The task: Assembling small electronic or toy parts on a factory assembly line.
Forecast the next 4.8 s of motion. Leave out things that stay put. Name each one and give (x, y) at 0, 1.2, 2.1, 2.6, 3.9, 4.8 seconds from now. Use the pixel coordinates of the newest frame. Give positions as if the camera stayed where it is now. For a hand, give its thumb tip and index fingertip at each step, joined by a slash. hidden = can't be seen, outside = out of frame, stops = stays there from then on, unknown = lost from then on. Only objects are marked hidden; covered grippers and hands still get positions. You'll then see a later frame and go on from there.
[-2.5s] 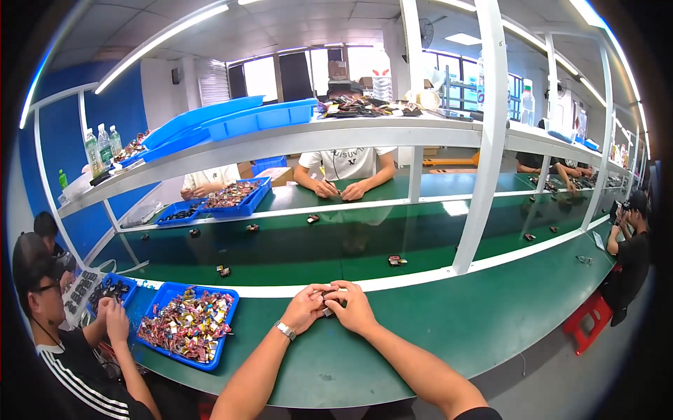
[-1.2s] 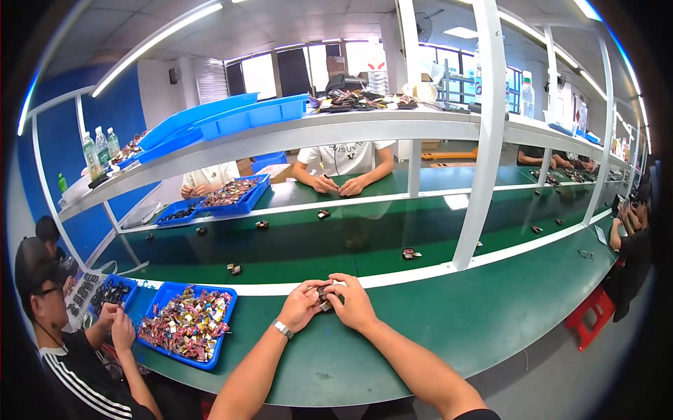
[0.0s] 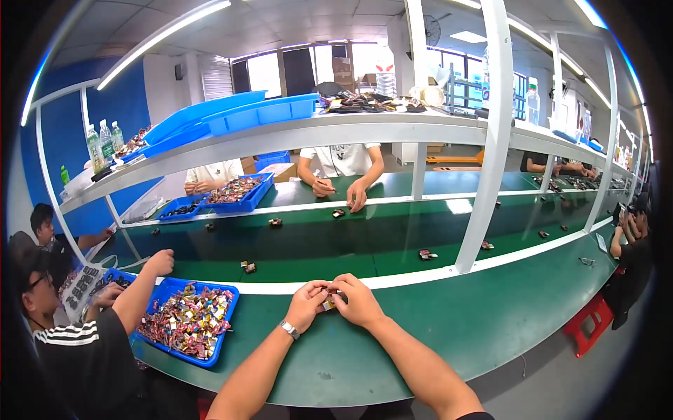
small black electronic module with battery: (330, 297) (330, 295) (332, 296) (369, 279) (352, 263) (352, 263)
small black electronic module with battery: (248, 267) (248, 267) (248, 267) (248, 267) (291, 312) (325, 296)
left hand: (325, 291)/(328, 284) (328, 294)/(330, 283) (327, 293)/(331, 285) (294, 281)/(298, 279) (329, 293)/(337, 293) (329, 295)/(334, 286)
right hand: (333, 296)/(332, 289) (335, 290)/(337, 285) (336, 290)/(337, 286) (373, 273)/(376, 271) (341, 311)/(333, 288) (340, 300)/(339, 295)

